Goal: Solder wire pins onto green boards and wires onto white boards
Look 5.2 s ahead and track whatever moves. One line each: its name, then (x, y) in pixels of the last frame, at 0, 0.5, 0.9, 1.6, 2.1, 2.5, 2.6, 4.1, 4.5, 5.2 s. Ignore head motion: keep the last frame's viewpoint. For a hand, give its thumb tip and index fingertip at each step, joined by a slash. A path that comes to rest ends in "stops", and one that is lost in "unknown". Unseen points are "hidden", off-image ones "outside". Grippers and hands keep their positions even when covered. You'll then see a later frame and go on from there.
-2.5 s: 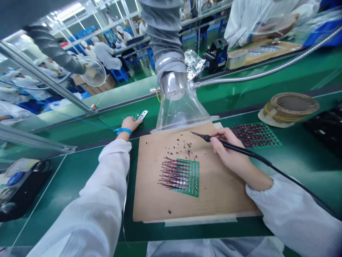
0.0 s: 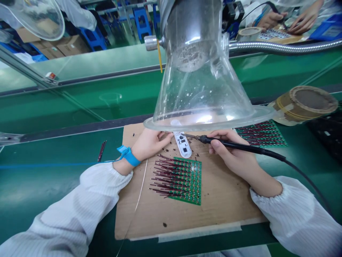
black soldering iron: (230, 143) (229, 144) (225, 145) (224, 147) (242, 141) (248, 139) (250, 139) (196, 167) (199, 164) (249, 161)
green circuit board with red and black wires: (182, 180) (182, 180) (182, 180) (182, 180) (182, 180) (182, 180) (182, 180) (175, 169) (171, 165) (173, 166)
white oval circuit board: (182, 142) (181, 142) (181, 142) (182, 143) (183, 141) (170, 115) hidden (107, 113) stops
thin silver solder wire: (142, 183) (143, 183) (143, 183) (143, 183) (143, 191) (139, 174) (133, 183) (100, 202) (104, 207) (134, 226)
left hand: (173, 133)/(172, 134) (170, 133)/(173, 131) (170, 133)/(172, 134) (170, 133)/(171, 133) (181, 155)/(186, 150) (172, 133)/(172, 123) (161, 119)/(159, 111) (100, 142)/(100, 146) (115, 144)/(117, 141) (168, 170)/(167, 172)
right hand: (210, 141)/(209, 137) (213, 142)/(210, 138) (207, 145)/(205, 138) (206, 147)/(204, 139) (229, 132)/(222, 134) (234, 129)/(227, 131) (234, 128)/(227, 130) (187, 177)/(178, 155) (187, 170)/(180, 151) (232, 157)/(227, 150)

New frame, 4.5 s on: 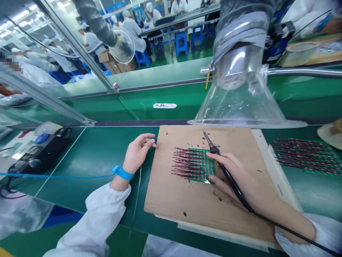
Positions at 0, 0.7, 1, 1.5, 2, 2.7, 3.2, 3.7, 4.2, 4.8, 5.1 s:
black soldering iron: (226, 171) (284, 177) (280, 182) (274, 184) (270, 188) (269, 192) (268, 192) (267, 194) (271, 191) (267, 192) (267, 192)
thin silver solder wire: (139, 184) (165, 202) (165, 209) (166, 206) (166, 208) (167, 208) (166, 212) stops
left hand: (154, 139)/(154, 137) (196, 168)/(194, 170) (201, 179)/(196, 180) (196, 175)/(195, 177) (198, 180)/(195, 182) stops
right hand: (212, 175)/(207, 155) (264, 169)/(260, 162) (261, 173)/(252, 173) (255, 177)/(249, 177) (248, 183)/(244, 185) (246, 189)/(241, 186) (244, 188)/(240, 185) (243, 190)/(239, 186) (248, 185)/(243, 186) (244, 187)/(240, 185) (244, 187)/(239, 185)

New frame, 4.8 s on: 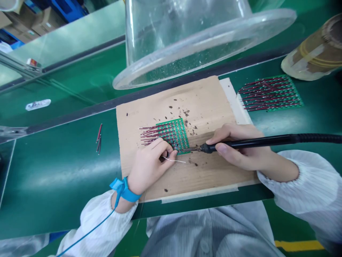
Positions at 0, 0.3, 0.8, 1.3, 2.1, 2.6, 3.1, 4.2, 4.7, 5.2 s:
black soldering iron: (236, 144) (236, 144) (245, 133) (242, 127) (215, 133) (203, 140) (200, 139) (230, 104) (236, 106) (234, 118)
green circuit board with red and black wires: (169, 136) (170, 136) (170, 137) (173, 139) (172, 138) (171, 138) (171, 140) (171, 142) stops
thin silver solder wire: (144, 197) (144, 197) (143, 198) (141, 200) (107, 181) (107, 180) (106, 178) (137, 169) (139, 164) (138, 164)
left hand: (174, 151)/(170, 156) (174, 151)/(170, 156) (174, 151)/(170, 156) (176, 152)/(171, 156) (105, 128)/(103, 130) (103, 125)/(103, 129) (101, 124)/(104, 125) (170, 118)/(168, 122) (170, 126)/(168, 129) (171, 127)/(167, 130)
right hand: (214, 147)/(211, 146) (214, 147)/(210, 146) (227, 128)/(221, 132) (230, 121)/(223, 123) (199, 142)/(196, 132) (191, 148)/(184, 138) (190, 149)/(183, 137) (205, 104)/(206, 98) (216, 104)/(213, 108) (210, 118)/(209, 118)

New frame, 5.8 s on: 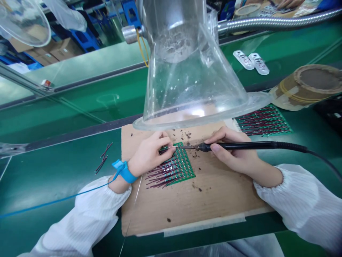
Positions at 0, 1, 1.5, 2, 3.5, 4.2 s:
right hand: (209, 145)/(209, 146) (206, 146)/(206, 146) (207, 148)/(206, 147) (206, 146)/(205, 145) (210, 139)/(209, 140) (211, 138)/(209, 139)

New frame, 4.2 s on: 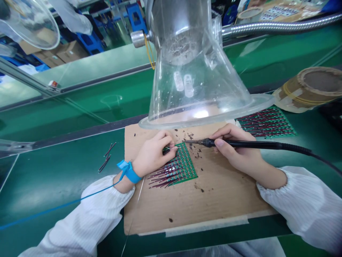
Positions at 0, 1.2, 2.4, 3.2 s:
black soldering iron: (234, 144) (233, 144) (231, 148) (226, 141)
thin silver solder wire: (141, 190) (141, 188) (141, 188) (108, 208)
left hand: (175, 148)/(170, 150) (174, 148)/(169, 151) (174, 148)/(169, 151) (115, 142)/(111, 141)
right hand: (213, 139)/(212, 140) (213, 139)/(212, 140) (212, 146)/(209, 144) (215, 137)/(213, 136)

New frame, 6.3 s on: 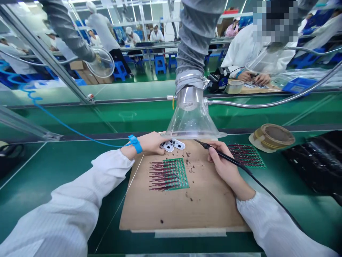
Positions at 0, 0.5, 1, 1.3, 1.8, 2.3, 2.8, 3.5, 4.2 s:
black soldering iron: (220, 153) (205, 157) (197, 162) (197, 162) (200, 162) (202, 158) (205, 155) (208, 150) (207, 151)
white oval circuit board: (167, 146) (163, 145) (166, 146) (171, 155) stops
white oval circuit board: (178, 144) (179, 151) (179, 151) (180, 153) (178, 155) stops
thin silver solder wire: (134, 177) (134, 182) (130, 188) (132, 189) (138, 179) (143, 175) stops
left hand: (162, 150)/(177, 137) (165, 154)/(174, 149) (166, 160)/(171, 159) (168, 168)/(173, 169) (167, 147)/(170, 147) (167, 145)/(168, 146) (165, 149)/(166, 148) stops
right hand: (210, 148)/(208, 144) (189, 152)/(188, 146) (185, 163)/(181, 151) (185, 164)/(181, 153) (185, 159)/(182, 147) (189, 155)/(187, 149) unknown

